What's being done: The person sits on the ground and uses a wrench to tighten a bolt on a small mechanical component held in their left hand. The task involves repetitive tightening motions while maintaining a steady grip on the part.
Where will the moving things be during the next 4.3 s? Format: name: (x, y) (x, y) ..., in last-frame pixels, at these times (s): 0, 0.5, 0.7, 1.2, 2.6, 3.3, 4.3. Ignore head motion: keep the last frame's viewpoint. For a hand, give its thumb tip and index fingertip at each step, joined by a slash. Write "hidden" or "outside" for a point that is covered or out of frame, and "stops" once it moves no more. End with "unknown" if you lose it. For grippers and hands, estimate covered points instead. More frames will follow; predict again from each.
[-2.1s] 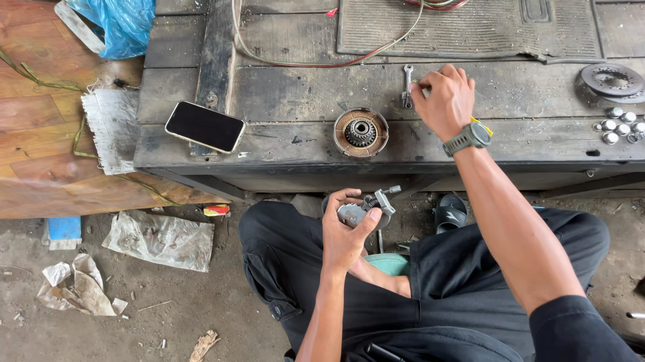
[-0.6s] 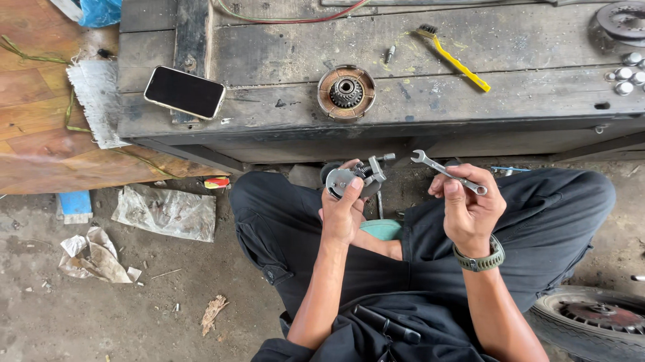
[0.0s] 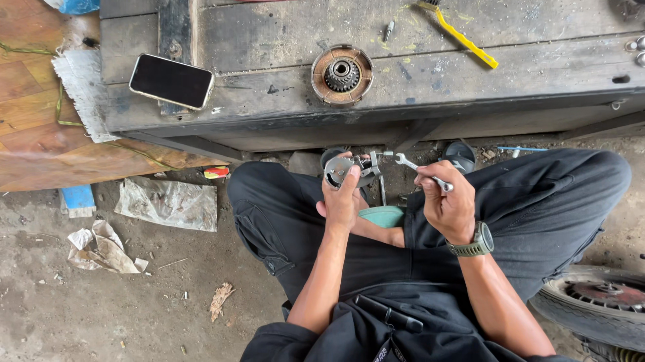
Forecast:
silver combination wrench: (424, 172) (410, 181) (410, 179) (411, 181) (432, 173) (411, 178) (410, 181)
right hand: (425, 177)/(419, 169) (404, 186)/(404, 176) (405, 185)/(405, 176) (402, 184)/(401, 172) (433, 171)/(419, 166) (407, 181)/(397, 170) (406, 183)/(398, 174)

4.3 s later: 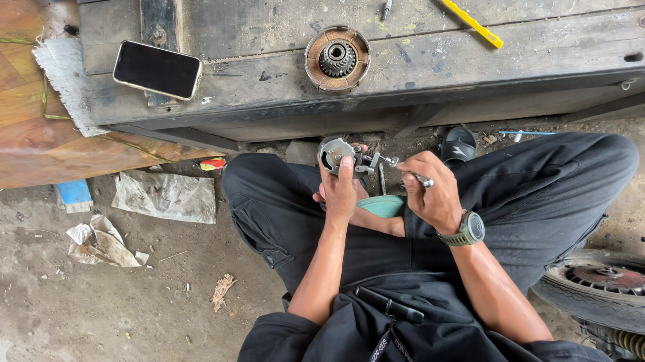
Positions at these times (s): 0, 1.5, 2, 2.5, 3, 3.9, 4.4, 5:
silver combination wrench: (411, 172) (407, 175) (433, 148) (406, 177) (418, 151) (400, 177) (423, 152) (397, 178)
right hand: (406, 174)/(398, 165) (398, 176)/(392, 170) (440, 140)/(420, 147) (399, 180)/(393, 171) (425, 143)/(407, 153) (391, 180)/(386, 169) (434, 142)/(413, 149) (391, 181)/(385, 172)

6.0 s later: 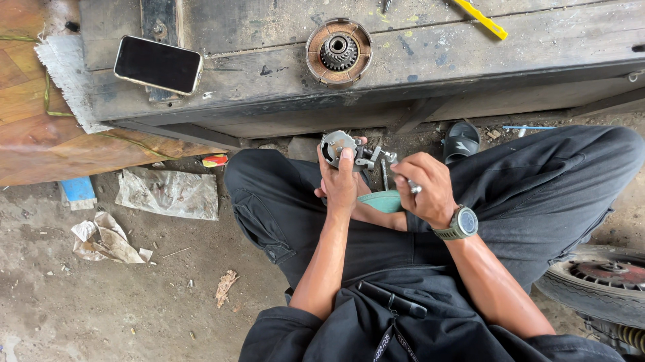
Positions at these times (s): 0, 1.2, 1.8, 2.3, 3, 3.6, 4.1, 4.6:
silver combination wrench: (404, 173) (401, 174) (421, 148) (404, 172) (433, 147) (397, 176) (431, 142) (402, 173)
right hand: (396, 175)/(391, 166) (393, 177)/(389, 168) (430, 138)/(413, 145) (398, 173)/(391, 165) (438, 142)/(420, 147) (388, 176)/(383, 169) (438, 134)/(419, 139) (394, 173)/(389, 166)

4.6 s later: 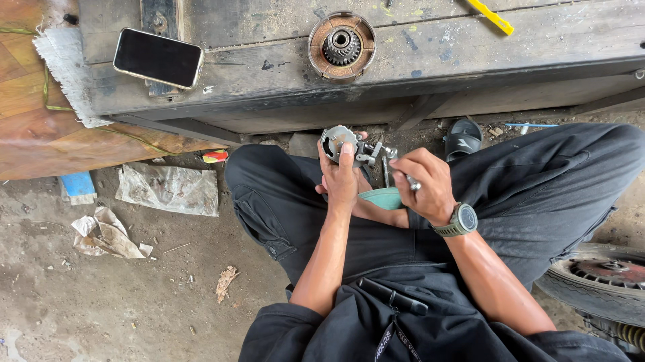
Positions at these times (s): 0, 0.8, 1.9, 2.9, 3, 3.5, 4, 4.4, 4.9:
silver combination wrench: (404, 170) (434, 152) (433, 149) (432, 144) (431, 149) (395, 174) (428, 142) (407, 167) (411, 162)
right hand: (396, 170)/(391, 162) (434, 148)/(419, 148) (439, 141)/(419, 147) (435, 138)/(415, 143) (434, 143)/(416, 146) (386, 174)/(384, 167) (434, 135)/(416, 139) (399, 166)/(392, 159) (405, 156)/(394, 151)

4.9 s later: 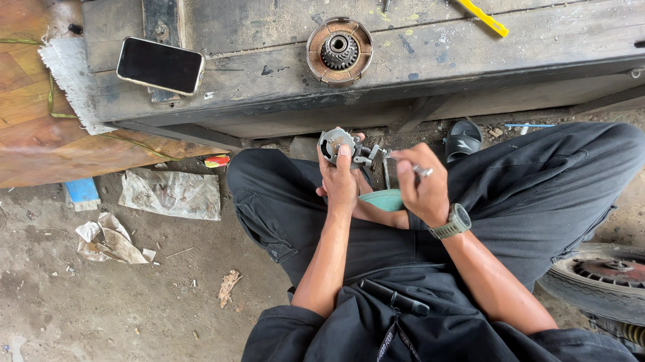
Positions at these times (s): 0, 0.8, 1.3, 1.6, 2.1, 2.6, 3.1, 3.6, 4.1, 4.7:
silver combination wrench: (409, 164) (393, 177) (416, 147) (426, 155) (392, 178) (419, 146) (401, 174) (419, 147) (411, 166) (416, 148)
right hand: (403, 157)/(393, 154) (383, 178)/(380, 171) (420, 144)/(400, 150) (423, 150)/(411, 151) (382, 176)/(380, 170) (421, 139)/(405, 143) (389, 170)/(385, 165) (422, 144)/(403, 148) (405, 161)/(397, 157) (416, 143)/(400, 150)

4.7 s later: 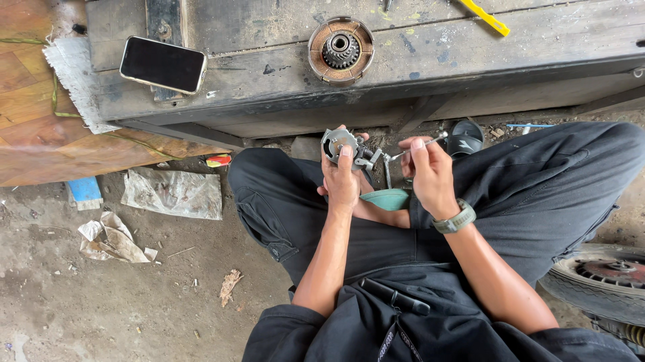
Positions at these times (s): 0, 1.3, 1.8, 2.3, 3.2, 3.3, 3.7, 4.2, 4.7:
silver combination wrench: (417, 147) (401, 169) (433, 147) (395, 174) (430, 148) (423, 158) (386, 178) (421, 147) (395, 174)
right hand: (417, 142)/(401, 149) (392, 164)/(384, 156) (428, 141)/(414, 142) (386, 170)/(382, 163) (425, 143)/(413, 144) (414, 150)/(406, 149) (378, 172)/(376, 168) (419, 144)/(404, 144) (386, 171)/(381, 160)

